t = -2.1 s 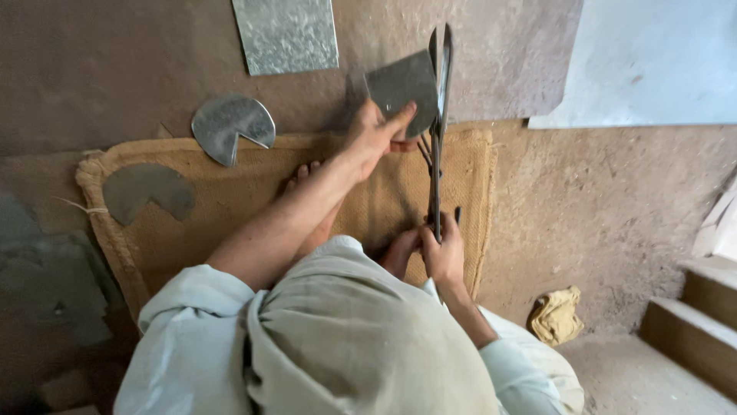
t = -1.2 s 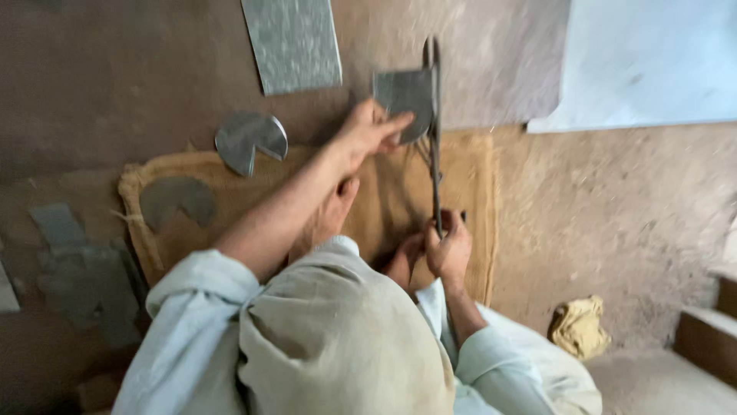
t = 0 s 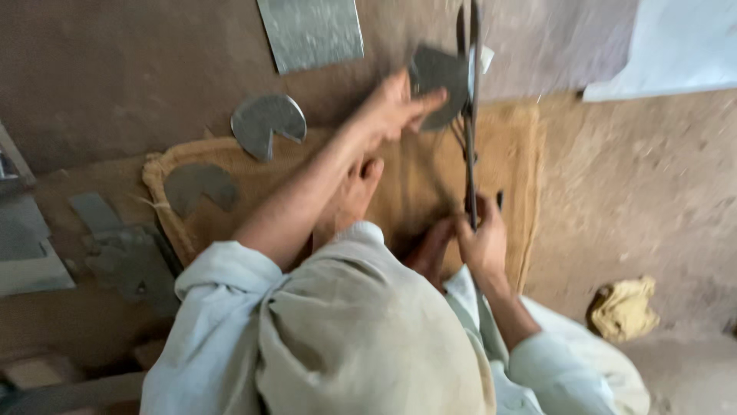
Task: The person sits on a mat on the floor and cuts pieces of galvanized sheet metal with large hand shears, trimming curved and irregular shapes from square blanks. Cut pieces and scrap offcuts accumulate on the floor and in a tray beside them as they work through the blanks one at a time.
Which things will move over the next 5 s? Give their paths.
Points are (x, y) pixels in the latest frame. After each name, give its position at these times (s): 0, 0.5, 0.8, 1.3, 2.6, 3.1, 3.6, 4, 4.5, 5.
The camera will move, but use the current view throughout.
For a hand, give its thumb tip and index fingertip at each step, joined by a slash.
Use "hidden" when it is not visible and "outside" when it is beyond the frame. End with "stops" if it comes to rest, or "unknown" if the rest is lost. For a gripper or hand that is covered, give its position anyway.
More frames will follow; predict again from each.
small rounded metal blank: (440, 86) (439, 85) (436, 82) (436, 82) (429, 67) (426, 78) (428, 86) (427, 84) (418, 66) (437, 96)
left hand: (445, 98)/(429, 93) (447, 98)/(434, 86) (440, 100)/(429, 52) (439, 104)/(422, 70) (424, 74)/(417, 68) (423, 88)/(405, 82) (420, 93)/(397, 62) (422, 88)/(398, 52) (410, 71)/(402, 30) (430, 106)/(426, 97)
right hand: (462, 212)/(472, 196) (466, 211)/(475, 195) (462, 203)/(466, 198) (461, 206)/(464, 196) (458, 199)/(473, 180) (460, 208)/(469, 199) (460, 209)/(469, 198) (461, 207)/(473, 185) (459, 201)/(463, 195) (457, 202)/(462, 193)

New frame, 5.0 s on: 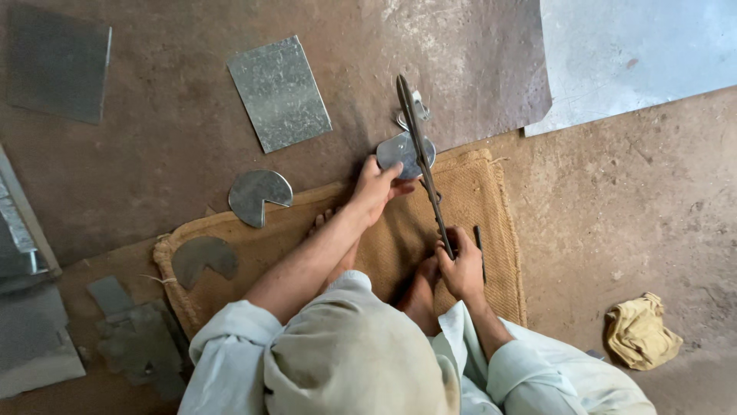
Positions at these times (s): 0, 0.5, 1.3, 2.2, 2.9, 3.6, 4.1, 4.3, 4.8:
large hand shears: (427, 176) (427, 175) (433, 173) (437, 171) (434, 173) (433, 172) (438, 169) stops
small rounded metal blank: (404, 156) outside (399, 108) (412, 96) (411, 96) (411, 106) (415, 107) (417, 114) (419, 118)
left hand: (399, 164)/(395, 158) outside (393, 96)/(387, 77) (404, 105)/(396, 78) (401, 106)/(387, 73) (402, 117)/(390, 84) (406, 115)/(396, 84) (407, 127)/(396, 95) (409, 125)/(402, 104)
right hand: (440, 243)/(443, 234) (438, 241)/(442, 233) (441, 249)/(444, 244) (450, 252)/(459, 229) (435, 244)/(443, 239) (442, 244)/(451, 233) (445, 241)/(456, 220) (443, 245)/(453, 235) (446, 243)/(455, 229)

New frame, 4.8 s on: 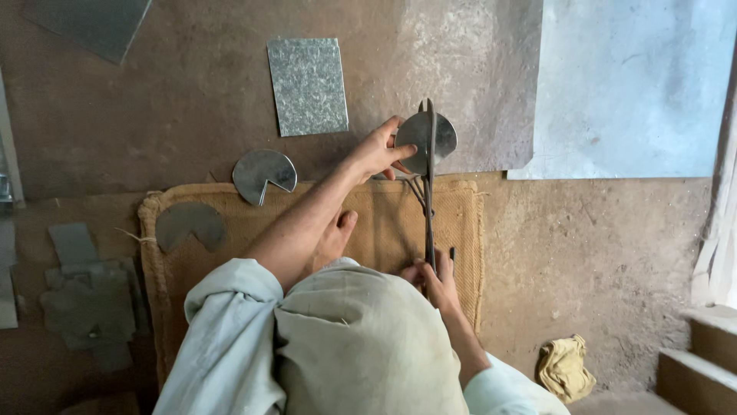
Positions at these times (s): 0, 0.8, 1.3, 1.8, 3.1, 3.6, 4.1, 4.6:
small rounded metal blank: (425, 142) (424, 151) (428, 143) (425, 116) (423, 128) (422, 135) (422, 137) (423, 146)
left hand: (416, 146)/(412, 127) (411, 159)/(407, 139) (419, 157)/(417, 156) (417, 127)/(410, 94) (416, 135)/(409, 101) (414, 141)/(410, 109) (412, 147)/(407, 119) (412, 155)/(409, 125)
right hand: (420, 261)/(430, 249) (419, 262)/(421, 256) (429, 271)/(440, 248) (425, 267)/(433, 257) (416, 262)/(424, 254) (420, 265)/(433, 246) (417, 263)/(424, 255) (418, 264)/(418, 258)

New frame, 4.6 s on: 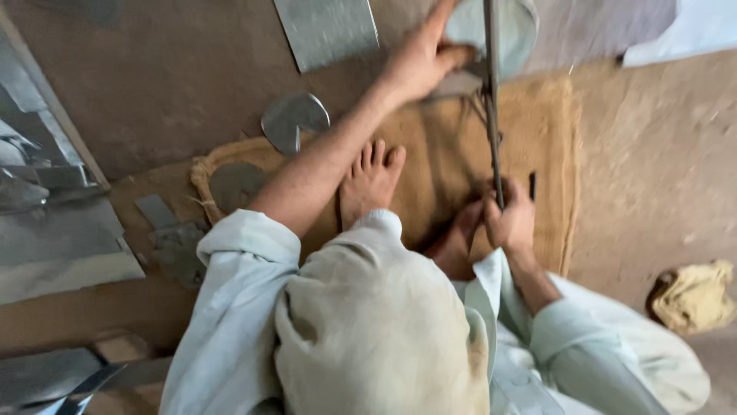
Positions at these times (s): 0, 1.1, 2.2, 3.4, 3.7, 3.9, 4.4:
small rounded metal blank: (491, 32) (489, 41) (419, 38) (310, 112) (301, 110) (296, 111) (290, 114)
small triangular metal offcut: hidden hidden (437, 70) (329, 122) (319, 56) (310, 2) outside
left hand: (474, 51)/(467, 5) (471, 53)/(466, 29) (405, 60)/(392, 63) (309, 129)/(292, 131) (292, 129)/(268, 120) (260, 169)/(209, 159) (254, 191)/(205, 170)
right hand: (491, 191)/(491, 183) (488, 196)/(497, 175) (457, 84)/(461, 63) (334, 127)/(332, 115) (357, 124)/(351, 108) (340, 21)/(347, 4) (307, 118)/(310, 81)

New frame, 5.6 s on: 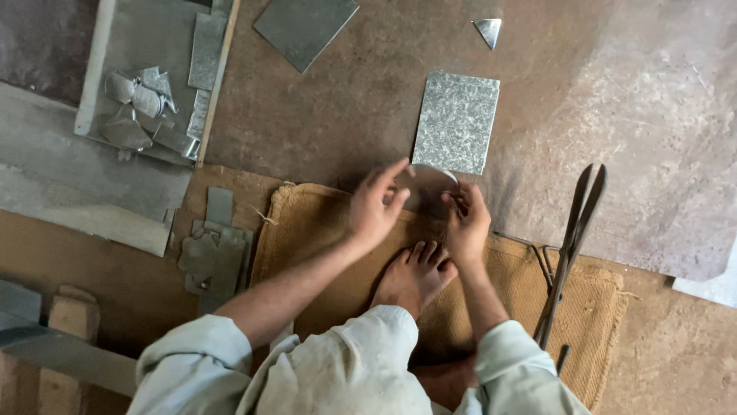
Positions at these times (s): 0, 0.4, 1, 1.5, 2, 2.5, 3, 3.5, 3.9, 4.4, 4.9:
large hand shears: (562, 271) (562, 271) (562, 271) (562, 271) (559, 299) (560, 282) (583, 309) (583, 309) (583, 309) (583, 309) (562, 277)
small rounded metal blank: (430, 188) (388, 171) (160, 35) (167, 33) (167, 33) (167, 33) hidden hidden hidden hidden hidden
speckled rectangular metal sheet: (456, 123) (456, 123) (456, 123) (456, 123) (456, 123) (456, 123) (509, 145) (626, 309) (621, 302) (589, 277) (597, 68)
left hand: (406, 193)/(402, 161) (366, 172)/(368, 169) (132, 29)/(109, 21) (427, 24)/(431, 17) outside (418, 159)/(401, 144) (449, 179)/(449, 181) (556, 296)/(595, 254) (552, 285)/(595, 242) (529, 256)/(572, 201) (540, 95)/(536, 26)
right hand: (446, 199)/(450, 182) (406, 196)/(413, 179) (537, 166)/(544, 162) (561, 307)/(616, 304) (532, 351)/(544, 337) (536, 322)/(553, 305) (569, 324)/(610, 310) (620, 324)/(644, 333) (607, 315)/(678, 317) (541, 326)/(606, 291) (509, 348)/(534, 353)

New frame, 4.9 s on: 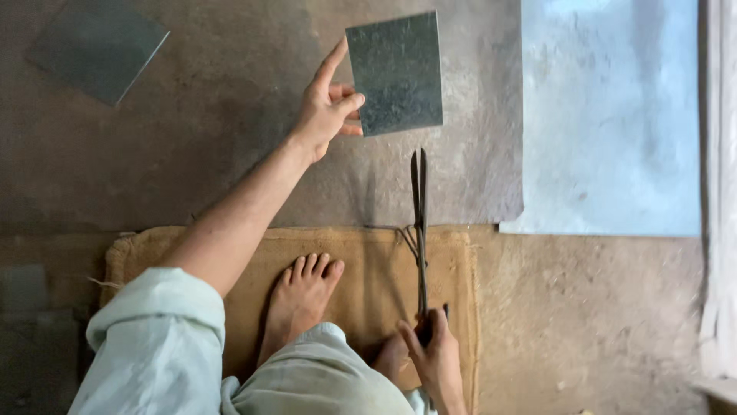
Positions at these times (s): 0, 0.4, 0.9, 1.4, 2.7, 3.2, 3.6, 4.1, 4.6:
speckled rectangular metal sheet: (395, 74) (398, 158) (401, 161) (401, 160) (442, 172) (444, 175) (459, 196) (450, 186) (449, 188)
left hand: (361, 100)/(341, 43) (367, 175)/(357, 131) (369, 177)/(360, 132) (369, 178)/(358, 132) (457, 121)/(446, 135) (471, 121)/(452, 133) (512, 191)/(513, 159) (506, 166)/(492, 142) (501, 165)/(486, 142)
right hand: (400, 325)/(421, 321) (414, 306)/(409, 301) (414, 308)/(408, 303) (410, 301)/(410, 301) (404, 281)/(422, 257) (408, 281)/(425, 256) (409, 278)/(425, 258) (398, 276)/(411, 280) (403, 318)/(420, 302)

